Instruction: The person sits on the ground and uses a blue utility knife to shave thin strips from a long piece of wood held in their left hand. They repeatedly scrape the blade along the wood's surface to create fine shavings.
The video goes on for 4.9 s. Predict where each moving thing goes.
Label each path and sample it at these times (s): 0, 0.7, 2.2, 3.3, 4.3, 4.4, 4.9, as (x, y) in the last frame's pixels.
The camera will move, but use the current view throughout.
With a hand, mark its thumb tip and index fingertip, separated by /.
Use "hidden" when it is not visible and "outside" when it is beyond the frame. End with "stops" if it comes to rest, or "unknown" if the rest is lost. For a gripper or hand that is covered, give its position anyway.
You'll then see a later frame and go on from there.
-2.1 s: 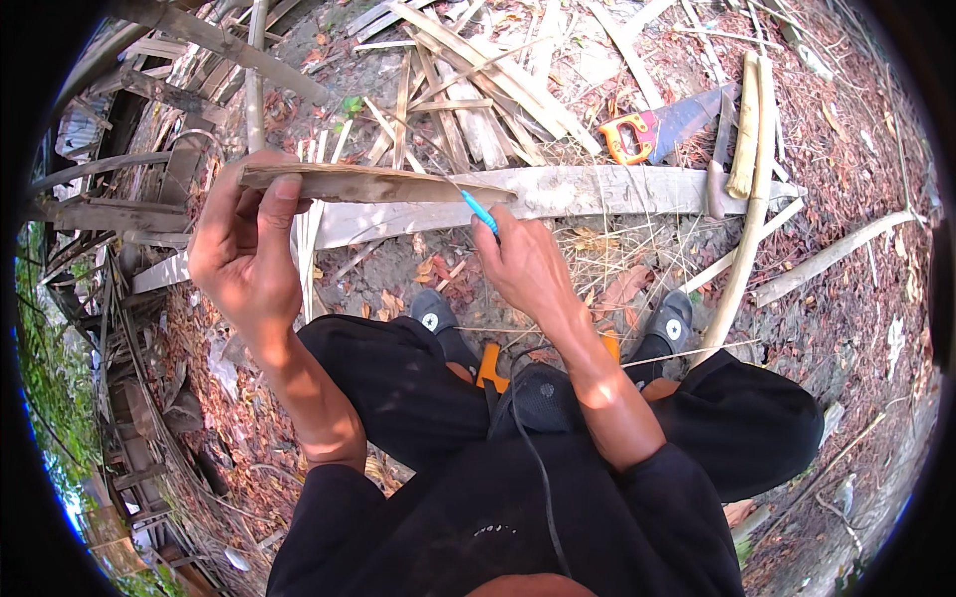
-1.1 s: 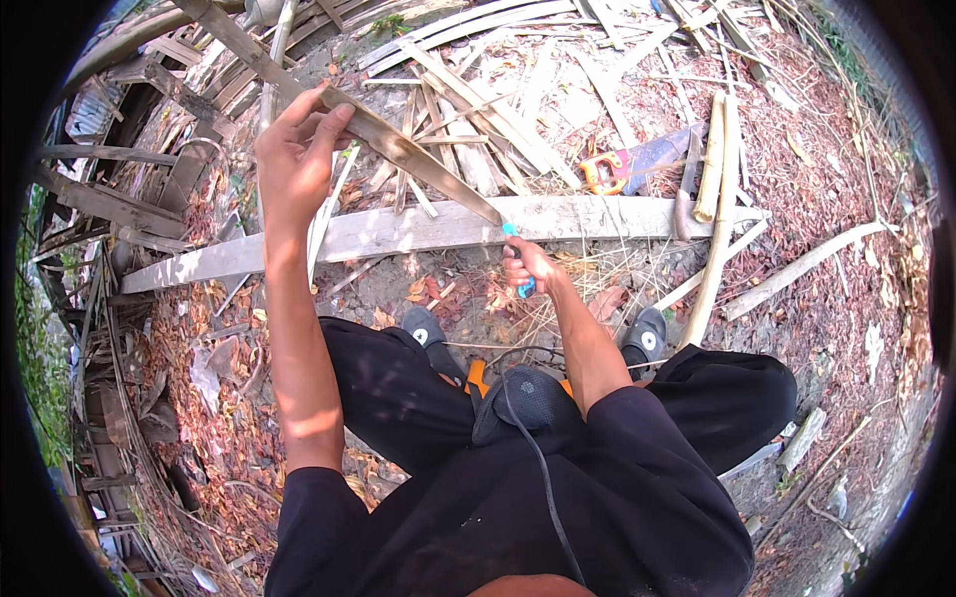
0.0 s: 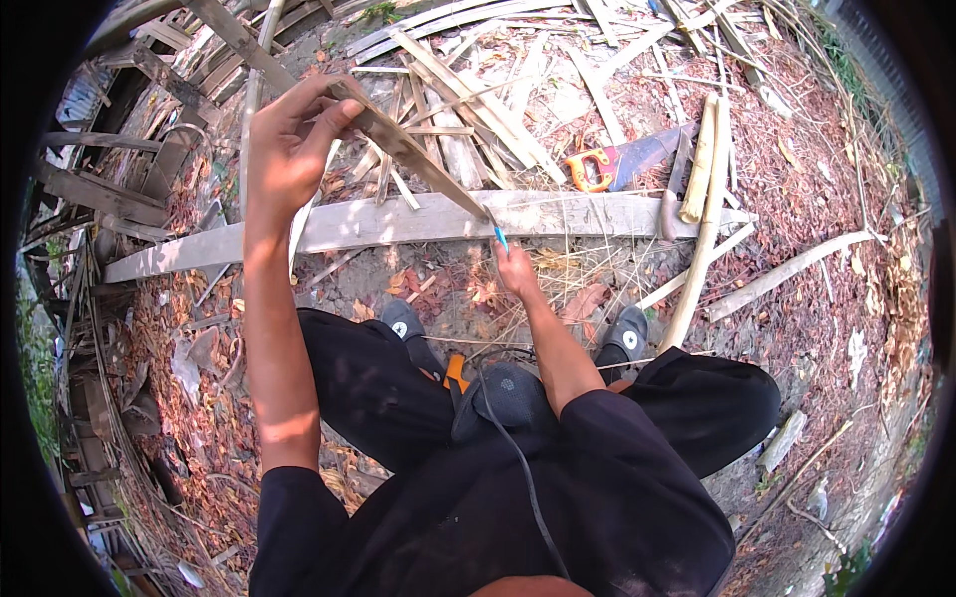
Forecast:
blue utility knife: (500, 237) (494, 238) (483, 240) (521, 255) (480, 245) (454, 242) (437, 252)
long flat brown wood slat: (417, 160) (441, 155) (389, 176) (401, 192) (413, 197) (410, 199) (429, 186)
left hand: (351, 108)/(356, 90) (382, 115)/(387, 91) (313, 164)/(316, 149) (332, 193)/(335, 175) (341, 214)/(353, 174) (349, 214)/(359, 175) (364, 201)/(363, 171)
right hand: (496, 247)/(503, 258) (490, 238)/(497, 250) (491, 266)/(499, 261) (518, 263)/(518, 272) (471, 265)/(483, 257) (451, 263)/(465, 251) (443, 267)/(459, 263)

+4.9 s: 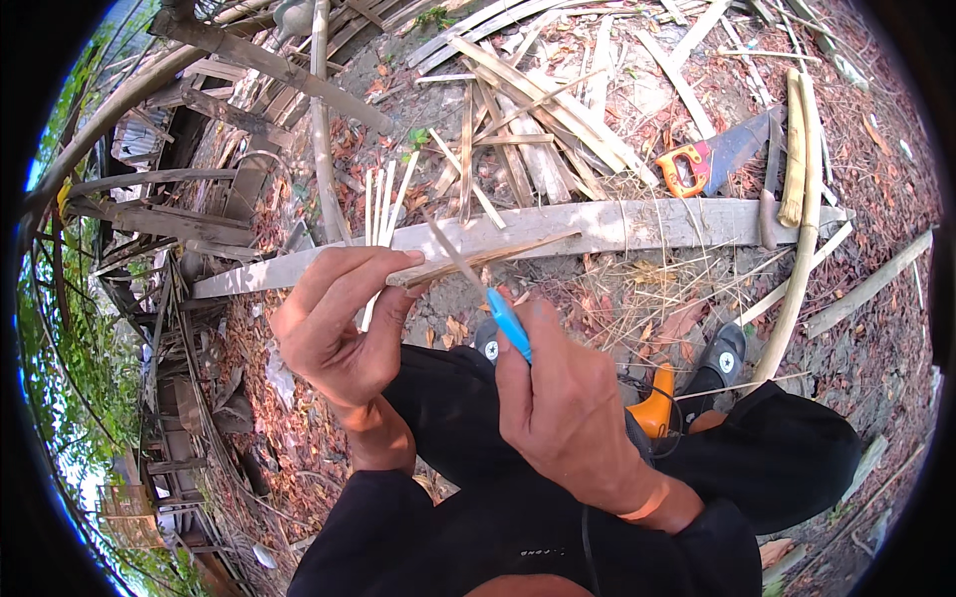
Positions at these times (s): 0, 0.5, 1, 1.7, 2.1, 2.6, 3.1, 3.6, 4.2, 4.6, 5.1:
blue utility knife: (506, 319) (513, 320) (507, 303) (601, 262) (546, 249) (605, 261) (540, 260) (567, 264) (557, 259) (586, 250) (569, 243)
long flat brown wood slat: (485, 257) (476, 262) (492, 258) (466, 246) (459, 243) (469, 243) (449, 242) (442, 261) (455, 257) (478, 249) (455, 255)
left hand: (414, 280)/(403, 252) (406, 287)/(400, 256) (409, 267)/(400, 243) (354, 254)/(349, 237) (336, 248)/(334, 228) (376, 256)/(368, 237) (372, 246)/(371, 228) (375, 262)/(379, 242) (363, 261)/(368, 249) (364, 262)/(368, 248) (358, 260)/(358, 248)
right hand: (513, 337)/(532, 329) (515, 344)/(534, 338) (527, 318)/(542, 315) (593, 278)/(598, 284) (552, 259)/(560, 262) (602, 272)/(607, 273) (540, 270)/(547, 277) (566, 277)/(569, 284) (568, 273)/(577, 277) (581, 264)/(589, 266) (576, 254)/(583, 258)

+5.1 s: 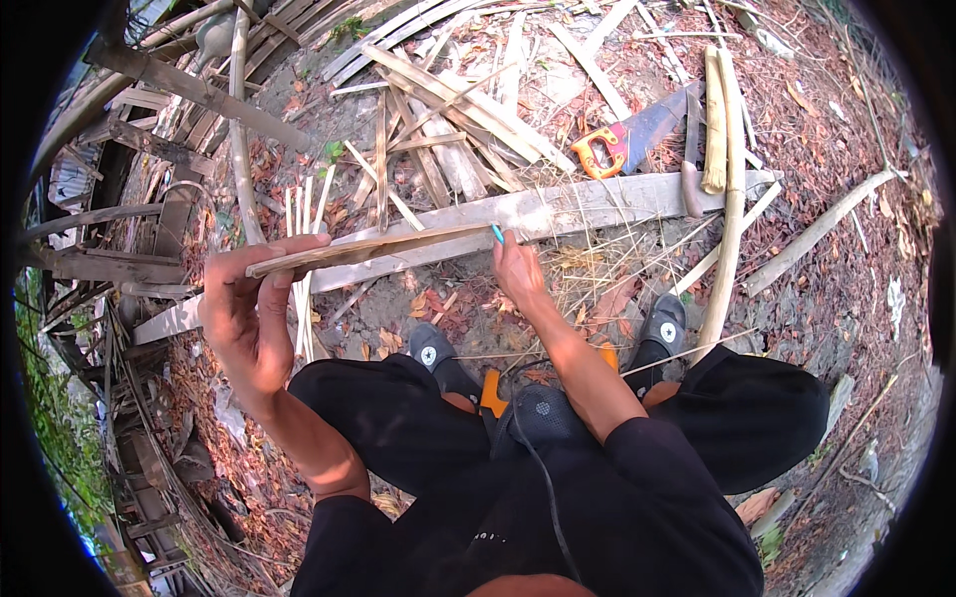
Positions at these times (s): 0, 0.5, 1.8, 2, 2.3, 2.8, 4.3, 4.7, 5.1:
blue utility knife: (497, 234) (509, 233) (376, 280) (398, 275) (447, 264) (573, 243) (470, 239) (498, 245) (578, 222)
long flat brown wood slat: (373, 248) (384, 252) (376, 254) (371, 260) (397, 265) (388, 213) (397, 226) (411, 254) (369, 218)
left hand: (278, 263)/(277, 250) (288, 264)/(287, 249) (294, 277)/(283, 274) (299, 268)/(285, 274) (323, 255)/(304, 257) (319, 174)/(305, 185) (309, 201)/(304, 185) (343, 196)/(337, 192) (277, 191)/(268, 199)
right hand: (506, 245)/(513, 248) (516, 244)/(525, 243) (387, 316)/(403, 305) (407, 303)/(426, 293) (446, 286)/(464, 280) (558, 270)/(566, 258) (473, 260)/(491, 256) (512, 262)/(524, 254) (569, 246)/(575, 252)

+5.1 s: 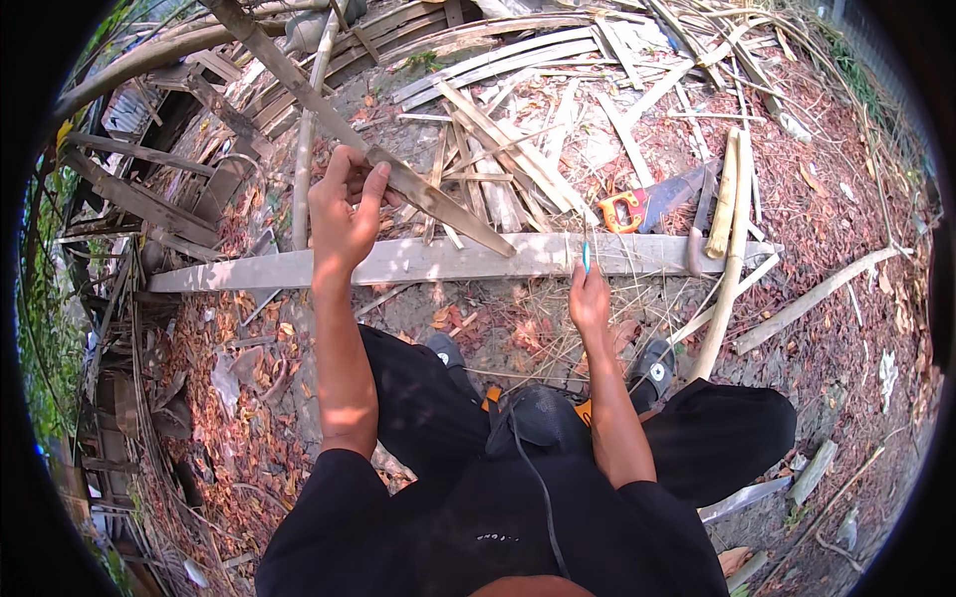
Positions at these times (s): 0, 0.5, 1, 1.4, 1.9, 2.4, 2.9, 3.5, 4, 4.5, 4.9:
blue utility knife: (586, 257) (499, 252) (575, 343) (486, 262) (535, 283) (509, 265) (507, 255) (571, 315) (518, 269) (528, 286) (515, 262)
long flat brown wood slat: (441, 206) (445, 216) (429, 219) (429, 224) (427, 225) (426, 225) (431, 221) (429, 218) (440, 222) (426, 213) (432, 210)
left hand: (382, 170)/(371, 174) (398, 202)/(389, 192) (356, 202)/(357, 200) (354, 219)/(353, 209) (344, 215)/(343, 209) (344, 212)/(340, 207) (357, 206)/(351, 200) (351, 207)/(346, 202) (376, 211)/(371, 192) (357, 189)/(351, 172) (371, 192)/(365, 173)
right hand: (576, 274)/(580, 282) (498, 265)/(509, 272) (569, 340)/(579, 349) (489, 274)/(497, 281) (535, 288)/(540, 294) (511, 275)/(520, 277) (508, 263)/(515, 268) (563, 317)/(570, 322) (518, 277)/(525, 277) (527, 262)/(518, 271) (515, 272)/(522, 273)

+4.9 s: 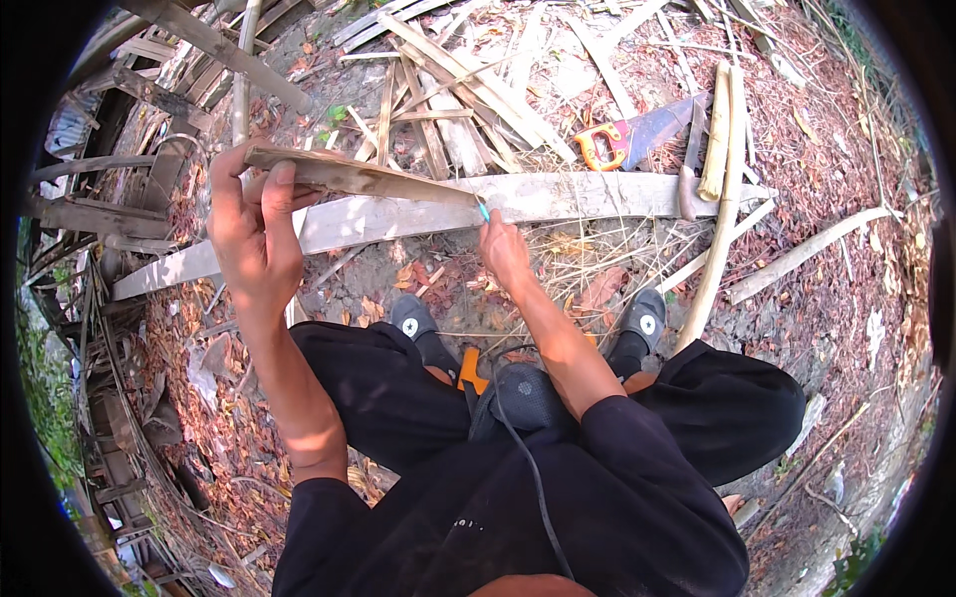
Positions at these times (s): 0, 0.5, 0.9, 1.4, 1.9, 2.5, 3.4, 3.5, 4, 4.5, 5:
blue utility knife: (484, 212) (502, 233) (490, 222) (510, 215) (414, 244) (385, 220) (491, 221) (492, 225) (495, 212) (513, 230) (493, 207)
long flat brown wood slat: (366, 179) (364, 175) (357, 182) (352, 190) (372, 201) (371, 196) (361, 195) (363, 195) (372, 200) (351, 194) (357, 194)
left hand: (277, 170)/(268, 145) (277, 167)/(264, 143) (260, 178)/(248, 155) (256, 192)/(249, 172) (305, 207)/(292, 189) (297, 202)/(283, 185) (258, 203)/(250, 187) (255, 200)/(250, 185) (285, 195)/(279, 178) (236, 185)/(233, 181) (247, 202)/(239, 190)
right hand: (484, 224)/(492, 224) (495, 222)/(491, 233) (491, 232)/(498, 236) (506, 220)/(500, 231) (412, 262)/(429, 254) (390, 245)/(409, 242) (492, 236)/(503, 231) (493, 237)/(504, 232) (497, 222)/(504, 226) (509, 208)/(505, 220) (496, 216)/(504, 219)

